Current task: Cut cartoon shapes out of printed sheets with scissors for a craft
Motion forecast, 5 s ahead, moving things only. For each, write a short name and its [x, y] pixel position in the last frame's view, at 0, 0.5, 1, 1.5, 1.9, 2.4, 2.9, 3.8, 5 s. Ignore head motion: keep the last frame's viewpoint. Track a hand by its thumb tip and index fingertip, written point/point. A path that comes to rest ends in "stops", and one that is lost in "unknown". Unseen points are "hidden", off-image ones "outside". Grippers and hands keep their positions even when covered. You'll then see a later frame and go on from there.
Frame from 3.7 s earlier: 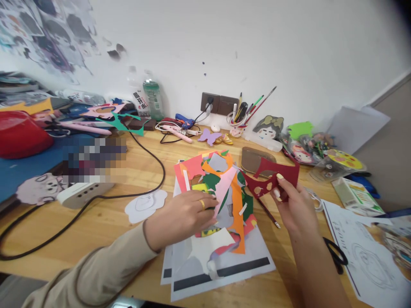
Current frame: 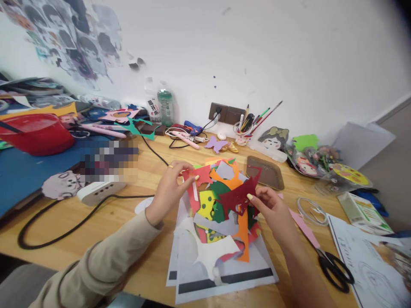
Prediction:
dark red paper scrap: [240, 197] [241, 198] [237, 198] [269, 195] [248, 195] [242, 194] [241, 194] [242, 193] [241, 198]
large white paper scrap: [211, 252] [211, 252] [211, 252] [211, 252] [211, 252] [211, 252] [211, 252] [211, 252] [255, 230]
orange paper scrap: [243, 225] [243, 225] [243, 225] [263, 203] [263, 222] [238, 175] [236, 176] [237, 173] [250, 226]
left hand: [196, 175]/[195, 171] [196, 175]/[197, 174] [195, 173]/[196, 174] [196, 176]/[197, 165] [211, 204]/[224, 197] [193, 175]/[191, 160] [201, 185]/[196, 165] [201, 182]/[193, 161] [219, 224]/[231, 211]
right hand: [249, 195]/[256, 197] [254, 196]/[253, 190] [240, 199]/[243, 193] [272, 191]/[272, 186] [255, 191]/[251, 185] [226, 233]/[232, 198] [228, 226]/[228, 202] [221, 238]/[227, 209] [259, 208]/[251, 207]

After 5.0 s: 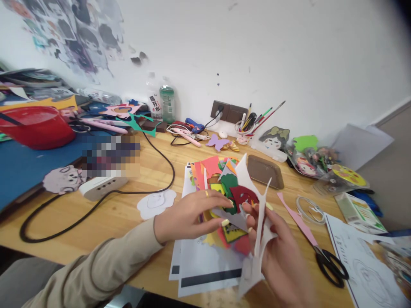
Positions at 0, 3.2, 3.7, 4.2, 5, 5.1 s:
large white paper scrap: [257, 227] [251, 188] [249, 186] [247, 188] [281, 208] [278, 208]
right hand: [262, 205]/[255, 204] [260, 200]/[260, 197] [258, 200]/[257, 197] [256, 202]/[255, 197] [285, 200]/[283, 200] [282, 201]/[278, 200]

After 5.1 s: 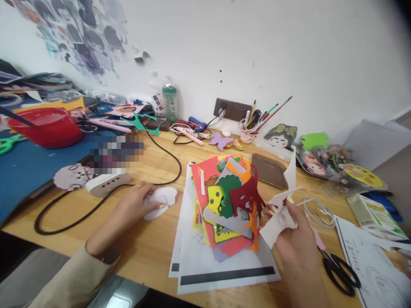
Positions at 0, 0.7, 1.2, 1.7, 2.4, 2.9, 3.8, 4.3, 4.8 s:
large white paper scrap: [281, 210] [249, 191] [238, 194] [237, 201] [244, 208] [243, 206] [240, 204] stops
small white paper template: [159, 199] [148, 190] [209, 194] [236, 196] [242, 205] stops
left hand: [160, 201]/[157, 196] [145, 189]/[148, 187] [199, 195]/[198, 206] [229, 196]/[223, 202] [238, 204]/[224, 181] [239, 202]/[233, 204] [237, 198]/[231, 203] stops
right hand: [285, 203]/[282, 201] [259, 203]/[257, 203] [252, 207]/[248, 209] [251, 213]/[247, 215] [252, 203]/[249, 214] [252, 207]/[249, 203] [248, 210]/[245, 211] stops

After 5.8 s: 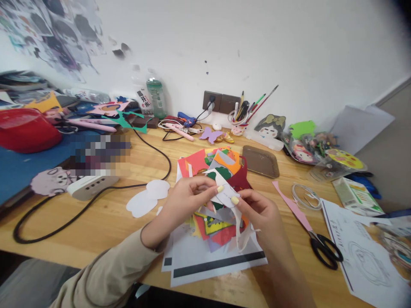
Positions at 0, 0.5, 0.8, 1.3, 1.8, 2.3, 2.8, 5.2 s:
dark red paper scrap: [240, 181] [240, 181] [240, 181] [240, 181] [240, 181] [232, 185] hidden [235, 187]
large white paper scrap: [227, 194] [226, 194] [227, 195] [196, 177] [99, 250] [151, 232] [166, 236] hidden
stack of colored paper scraps: [214, 201] [214, 201] [214, 201] [214, 201] [214, 201] [208, 191] [227, 192] [212, 187]
small white paper template: [227, 195] [228, 195] [229, 194] [279, 195] [274, 210] stops
left hand: [220, 190]/[218, 195] [222, 190]/[219, 194] [221, 189]/[219, 193] [181, 164]/[177, 178] [114, 196]/[117, 209] [157, 203]/[157, 213] [174, 204]/[177, 214] unknown
right hand: [234, 199]/[233, 200] [234, 199]/[233, 200] [236, 197]/[232, 199] [285, 199]/[284, 205] [227, 219]/[236, 199] [211, 217]/[219, 189] [258, 206]/[246, 201] [216, 208]/[226, 191]

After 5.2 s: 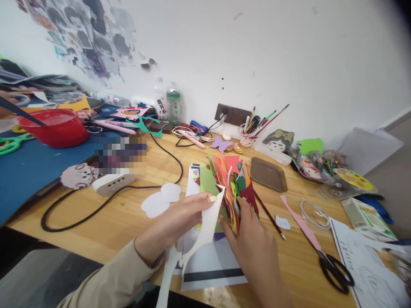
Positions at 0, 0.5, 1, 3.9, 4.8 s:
large white paper scrap: hidden [189, 225] [234, 227] [126, 217] hidden
stack of colored paper scraps: [230, 195] [250, 186] [251, 185] [226, 197] [224, 189]
bunch of brown paper scraps: hidden [235, 189] [238, 190] [167, 154] [239, 207]
right hand: [228, 216]/[238, 200] [263, 203]/[263, 203] [262, 202]/[263, 202] [218, 226]/[224, 208] [259, 217]/[249, 203]

